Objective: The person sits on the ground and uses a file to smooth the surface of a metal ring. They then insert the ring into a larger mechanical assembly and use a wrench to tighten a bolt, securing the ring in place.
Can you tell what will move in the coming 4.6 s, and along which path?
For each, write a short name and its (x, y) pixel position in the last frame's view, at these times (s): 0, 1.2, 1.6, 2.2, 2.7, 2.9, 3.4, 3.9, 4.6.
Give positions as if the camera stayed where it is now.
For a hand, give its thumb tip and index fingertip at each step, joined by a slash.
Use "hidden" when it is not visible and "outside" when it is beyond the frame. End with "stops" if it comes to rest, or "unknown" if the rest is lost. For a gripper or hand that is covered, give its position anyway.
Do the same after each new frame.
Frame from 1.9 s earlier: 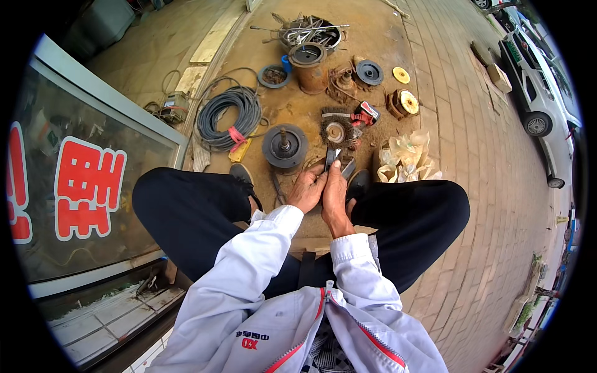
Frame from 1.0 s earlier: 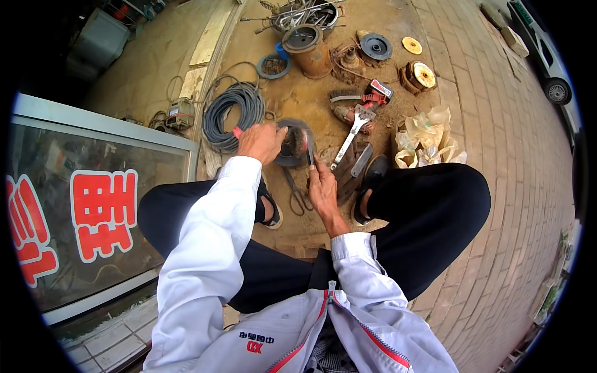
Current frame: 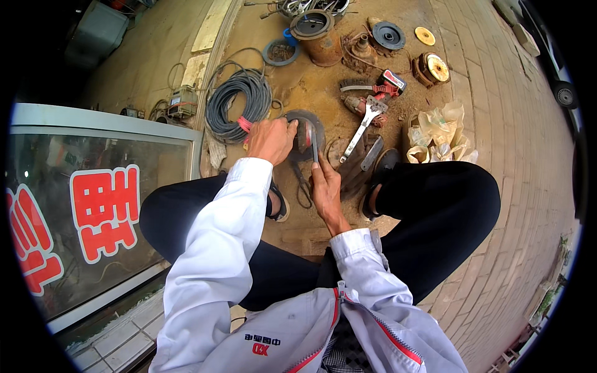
wire wheel brush with flat metal handle: (312, 143) (312, 142) (312, 143) (312, 141) (312, 124) (313, 138) (313, 125) (314, 122) (325, 124)
right hand: (317, 155)/(319, 145) (316, 159)/(319, 148) (317, 159)/(319, 149) (315, 161)/(317, 152) (318, 143)/(318, 134) (317, 155)/(319, 143) (317, 147)/(318, 141) (318, 142)/(320, 131) (329, 146)/(328, 137)

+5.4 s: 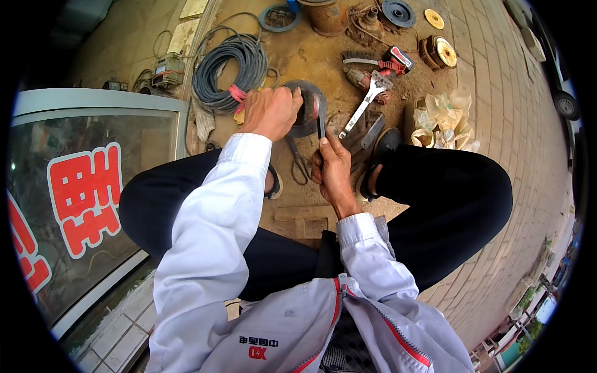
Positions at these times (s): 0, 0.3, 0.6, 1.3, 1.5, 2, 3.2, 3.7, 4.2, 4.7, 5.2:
wire wheel brush with flat metal handle: (318, 115) (311, 119) (309, 120) (310, 114) (307, 115) (310, 109) (307, 117) (308, 104) (311, 117) (311, 108) (312, 96)
right hand: (322, 138)/(320, 126) (315, 146)/(315, 133) (312, 146)/(314, 130) (311, 134)/(312, 121) (308, 136)/(309, 123) (310, 129)/(313, 114) (311, 138)/(311, 125) (311, 125)/(314, 110) (312, 139)/(314, 125) (312, 129)/(312, 117) (316, 117)/(315, 105)

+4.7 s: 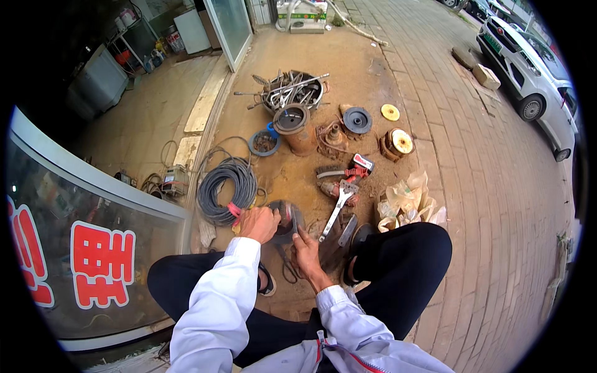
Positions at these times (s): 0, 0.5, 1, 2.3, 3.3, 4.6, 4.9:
wire wheel brush with flat metal handle: (292, 219) (292, 210) (291, 211) (293, 223) (318, 235) (315, 235) (310, 240)
left hand: (276, 211)/(266, 220) (278, 210)/(265, 216) (277, 208)/(264, 217) (276, 208)/(264, 214) (278, 231)/(273, 216) (271, 220)/(266, 208) (273, 222)/(269, 206)
right hand: (294, 235)/(294, 226) (295, 226)/(295, 216) (296, 230)/(295, 221) (296, 240)/(296, 230) (317, 241)/(321, 242) (310, 245)/(313, 247) (305, 250)/(310, 253)

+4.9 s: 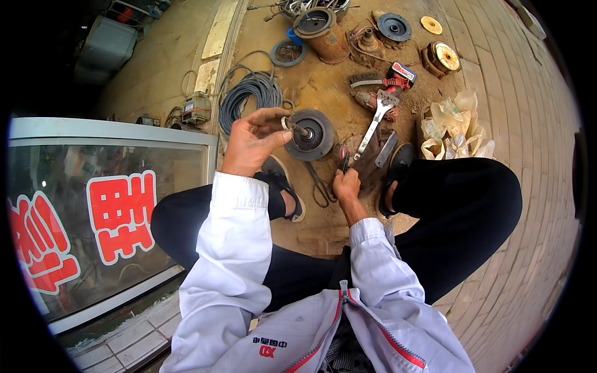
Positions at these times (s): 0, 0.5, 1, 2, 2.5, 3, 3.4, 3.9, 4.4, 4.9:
wire wheel brush with flat metal handle: (343, 159) (327, 176) (328, 199) stops
small metal ring sleeve: (287, 123) (252, 137) (181, 133) (280, 145) (296, 156) (315, 166) hidden hidden hidden hidden
dirty brown rag: (369, 166) (369, 166) (362, 169) (339, 204) (297, 213) (310, 204) (284, 212) (308, 227) (341, 231) (355, 233)
left hand: (291, 135)/(287, 115) (256, 155)/(250, 120) (189, 146)/(174, 116) (275, 160)/(279, 129) (282, 161)/(299, 143) (305, 174)/(322, 154) (312, 175)/(327, 155) (302, 174)/(302, 160) (293, 175)/(296, 165) (301, 174)/(297, 154)
right hand: (337, 171)/(343, 174) (332, 184)/(329, 187) (352, 177)/(356, 174) (361, 170)/(381, 173) (358, 202)/(357, 184) (357, 172)/(355, 159) (338, 182)/(321, 164) (329, 186)/(319, 174) (327, 190)/(325, 178) (338, 190)/(328, 174)

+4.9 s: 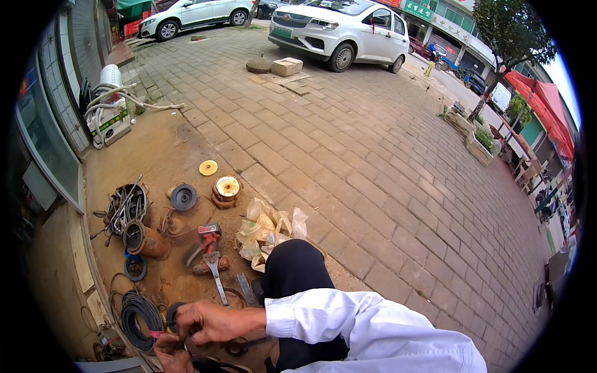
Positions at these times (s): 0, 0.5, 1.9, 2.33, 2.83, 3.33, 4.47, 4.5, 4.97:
small metal ring sleeve: hidden hidden (189, 339) (164, 339) (172, 337) (184, 336) (182, 333) stops
dirty brown rag: (200, 348) (209, 349) (200, 337) (192, 334) (193, 339) (195, 336) stops
left hand: (186, 346)/(175, 337) (196, 349)/(189, 336) (193, 350)/(182, 341) (159, 347)/(153, 333) (162, 342)/(163, 328) (185, 342)/(179, 332) (181, 340)/(178, 327) (180, 340)/(176, 326) (179, 338)/(172, 327)
right hand: (199, 341)/(187, 337) (209, 343)/(195, 340) (197, 334)/(195, 327) (201, 332)/(193, 325) (194, 334)/(189, 326) (193, 333)/(184, 326) (190, 328)/(189, 322) (191, 328)/(190, 322) (194, 337)/(193, 330)

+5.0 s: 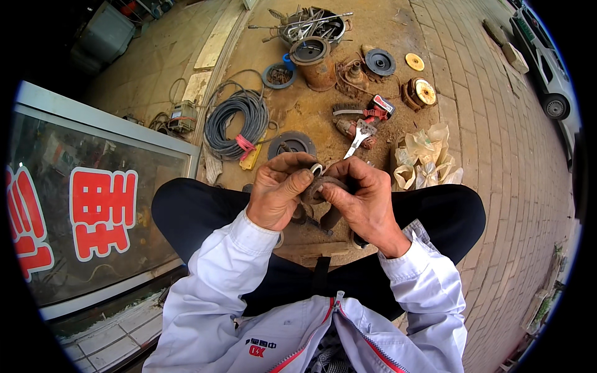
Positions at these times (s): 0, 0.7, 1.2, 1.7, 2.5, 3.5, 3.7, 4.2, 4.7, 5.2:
small metal ring sleeve: (316, 171) (318, 173) (307, 170) (318, 175) hidden hidden hidden (303, 169) hidden hidden
dirty brown rag: (326, 192) (327, 189) (322, 192) (352, 173) (335, 178) (322, 185) (321, 177) (336, 171) (309, 176) (312, 186)
left hand: (306, 175)/(310, 157) (310, 180)/(313, 162) (294, 165)/(303, 153) (312, 176)/(316, 165) (313, 191)/(315, 176) (309, 195)/(306, 183) (301, 179)/(302, 167) (289, 166)/(299, 159) (290, 171)/(299, 164) (291, 186)/(286, 170)
right hand: (321, 188)/(327, 180) (331, 180)/(338, 174) (332, 187)/(345, 179) (364, 152)/(366, 175) (337, 186)/(340, 178) (326, 197)/(334, 188) (326, 180)/(325, 182) (346, 163)/(334, 160) (320, 197)/(317, 181) (315, 200)/(299, 185)

